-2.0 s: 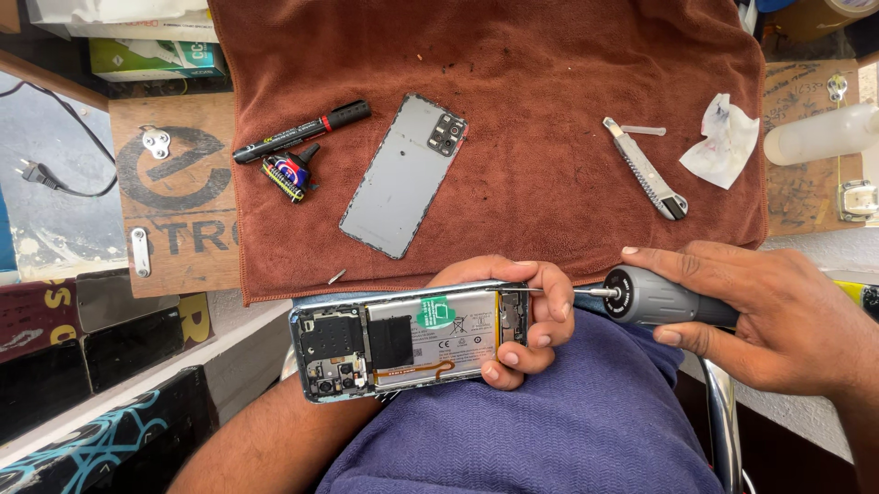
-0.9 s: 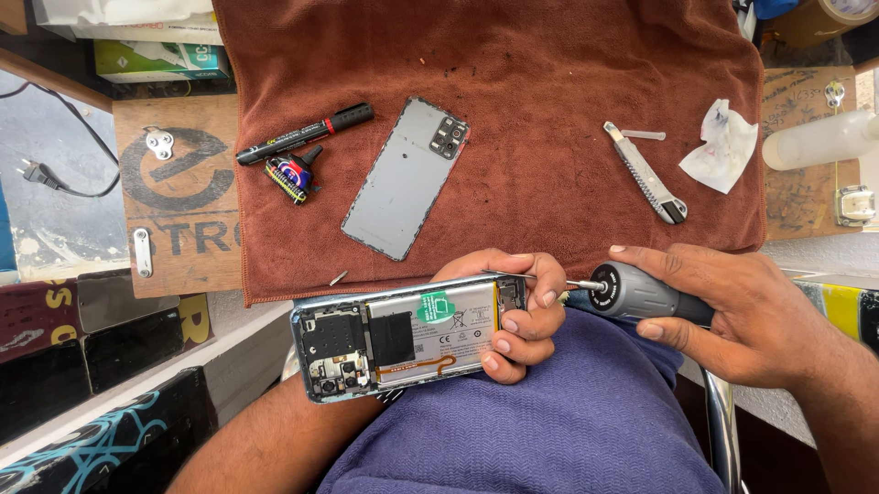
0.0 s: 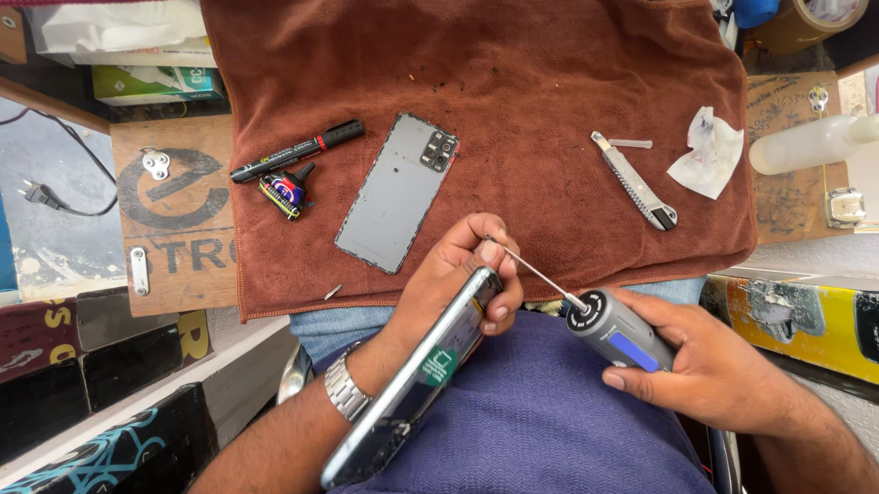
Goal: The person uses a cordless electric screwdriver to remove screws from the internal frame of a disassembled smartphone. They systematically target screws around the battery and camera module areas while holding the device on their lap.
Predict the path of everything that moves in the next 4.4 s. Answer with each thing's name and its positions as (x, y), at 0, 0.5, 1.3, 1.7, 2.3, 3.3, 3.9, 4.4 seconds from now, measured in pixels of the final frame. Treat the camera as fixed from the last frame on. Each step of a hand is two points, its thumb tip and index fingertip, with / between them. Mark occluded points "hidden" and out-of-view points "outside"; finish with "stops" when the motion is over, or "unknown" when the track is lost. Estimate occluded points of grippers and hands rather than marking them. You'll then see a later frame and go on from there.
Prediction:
opened smartphone with exposed battery: (415, 380) (411, 386) (393, 354) (394, 344) (400, 334) (314, 267) (396, 391) (282, 303)
gray electric screwdriver: (621, 338) (617, 350) (562, 224) (562, 224) (561, 228) (653, 428) (622, 384) (620, 411)
left hand: (489, 244)/(501, 245) (441, 246)/(455, 243) (372, 202)/(409, 225) (418, 208)/(431, 214) (432, 198)/(443, 204) (116, 111)/(169, 124) (487, 269)/(496, 231) (452, 320)/(444, 310)
right hand: (604, 385)/(576, 315) (628, 380)/(550, 349) (533, 47)/outside (519, 16)/outside (547, 259)/(554, 197) (700, 453)/(604, 399) (627, 430)/(595, 345) (622, 449)/(592, 369)

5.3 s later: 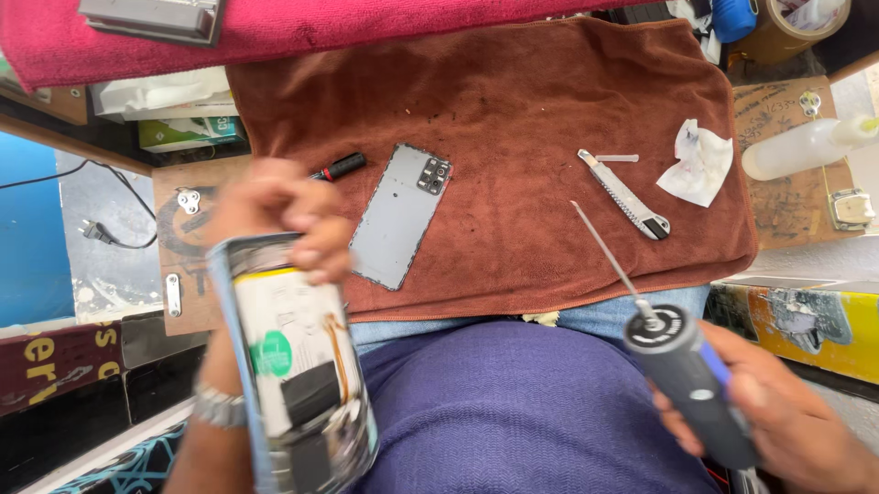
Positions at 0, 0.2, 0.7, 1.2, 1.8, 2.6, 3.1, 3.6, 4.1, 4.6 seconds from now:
opened smartphone with exposed battery: (295, 373) (423, 398) (433, 384) (521, 237) (379, 237) (370, 261) (364, 256) (370, 261) (369, 252) (365, 248)
gray electric screwdriver: (689, 384) (634, 374) (520, 318) (595, 249) (624, 381) (624, 396) stops
left hand: (277, 162)/(272, 214) (438, 226)/(467, 251) (476, 241)/(500, 260) (412, 275)/(476, 169) (331, 243)/(394, 155) (352, 300)/(450, 214) (375, 301)/(444, 207) (379, 299)/(440, 201) (383, 291)/(448, 198) (379, 290)/(442, 196)
right hand: (751, 393)/(661, 360) (676, 380)/(600, 334) (556, 338)/(498, 291) (637, 214)/(582, 219) (634, 408)/(633, 331) (625, 424)/(635, 340) stops

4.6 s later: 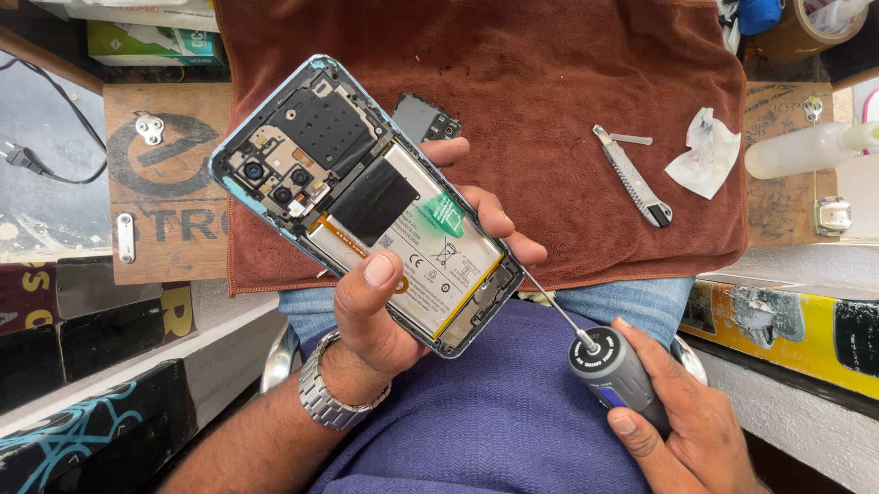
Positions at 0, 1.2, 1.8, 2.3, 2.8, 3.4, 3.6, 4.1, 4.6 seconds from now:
opened smartphone with exposed battery: (368, 206) (375, 207) (392, 213) (402, 218) (411, 221) (420, 231) (427, 234) (429, 233) (438, 237)
left hand: (387, 256)/(458, 154) (409, 263)/(467, 159) (415, 254)/(476, 158) (437, 271)/(490, 175) (436, 268)/(493, 174) (455, 285)/(504, 198) (463, 293)/(510, 205) (458, 280)/(509, 206) (468, 290)/(516, 215)

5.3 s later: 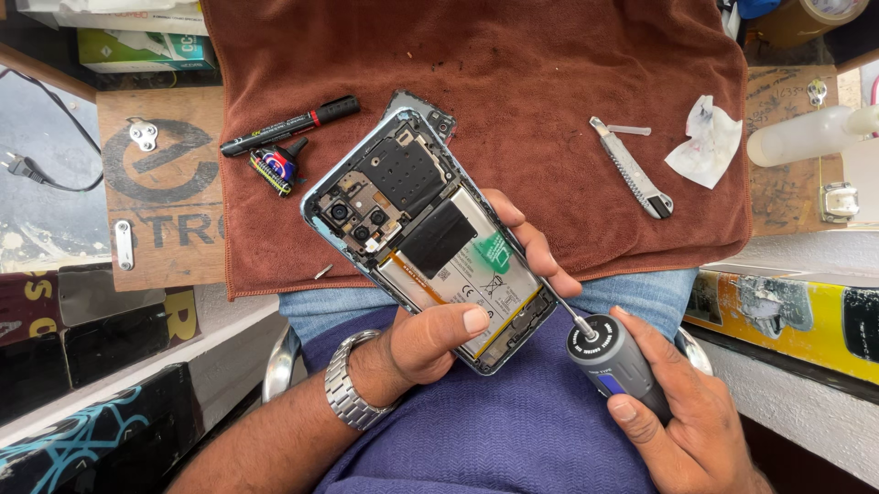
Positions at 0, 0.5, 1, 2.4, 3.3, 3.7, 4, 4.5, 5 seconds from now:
opened smartphone with exposed battery: (430, 242) (430, 243) (425, 222) (474, 212) (481, 221) (482, 224) stops
gray electric screwdriver: (617, 368) (617, 368) (636, 370) (628, 371) (628, 366) stops
left hand: (483, 312)/(512, 219) (477, 313)/(506, 228) (451, 266)/(508, 202) (493, 254)/(476, 189) (494, 264)/(477, 193) (497, 268)/(479, 193) stops
right hand: (615, 399)/(624, 314) (618, 399)/(624, 316) (636, 400)/(644, 317) (628, 395)/(629, 319) (627, 389)/(632, 313) stops

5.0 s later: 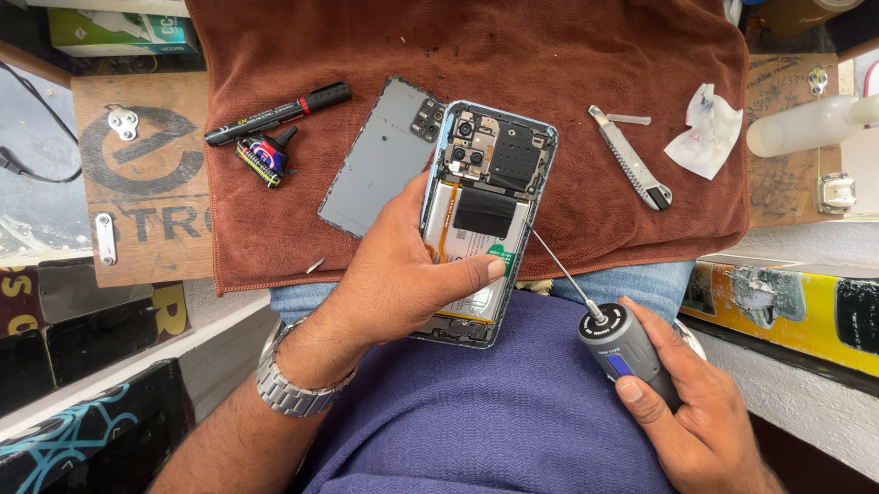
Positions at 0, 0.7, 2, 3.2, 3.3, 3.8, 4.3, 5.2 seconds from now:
opened smartphone with exposed battery: (483, 224) (489, 231) (500, 245) (496, 264) (493, 271) (493, 265) (509, 287) (491, 190)
gray electric screwdriver: (628, 357) (632, 351) (638, 345) (666, 333) (669, 335) (657, 341) (614, 344) (630, 329)
left hand: (496, 267)/(483, 187) (502, 277)/(488, 197) (509, 291)/(504, 212) (498, 312)/(503, 224) (490, 321)/(502, 239) (500, 310)/(508, 225) (504, 335)/(523, 247) (320, 159)/(486, 137)
right hand: (623, 380)/(630, 304) (628, 375)/(633, 303) (633, 368)/(644, 299) (657, 355)/(670, 284) (663, 359)/(675, 287) (648, 366)/(661, 286) (610, 369)/(623, 288) (654, 354)/(630, 279)

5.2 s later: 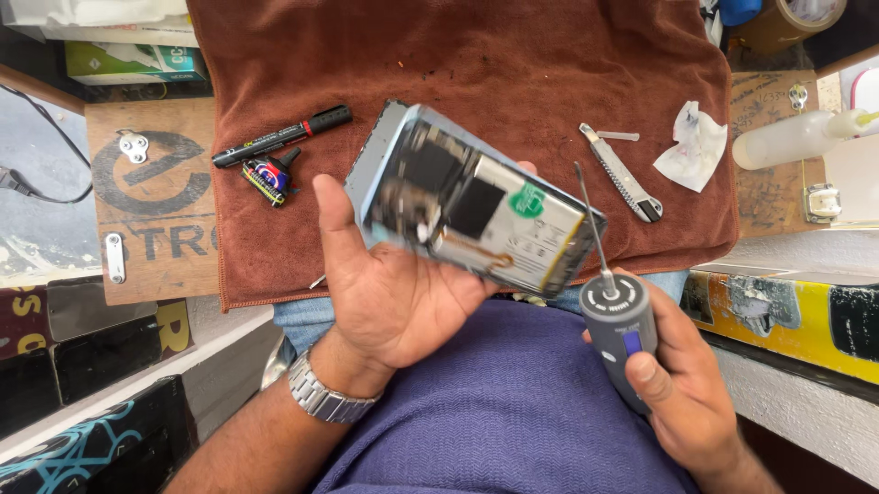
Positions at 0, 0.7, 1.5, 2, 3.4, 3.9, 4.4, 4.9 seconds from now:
opened smartphone with exposed battery: (483, 206) (419, 174) (370, 168) (363, 175) (382, 191) (378, 189) (382, 188) (395, 190)
gray electric screwdriver: (622, 336) (585, 364) (565, 360) (565, 353) (570, 344) stops
left hand: (321, 179)/(478, 156) (276, 245)/(360, 153) (244, 253)/(328, 175) (272, 264)/(324, 172) (297, 286)/(340, 191) (293, 287)/(337, 188) (306, 304)/(341, 206) (290, 293)/(343, 202)
right hand: (645, 360)/(621, 287) (586, 392)/(592, 308) (554, 387)/(567, 305) (557, 379)/(568, 297) (559, 372)/(576, 291) (561, 372)/(579, 289) stops

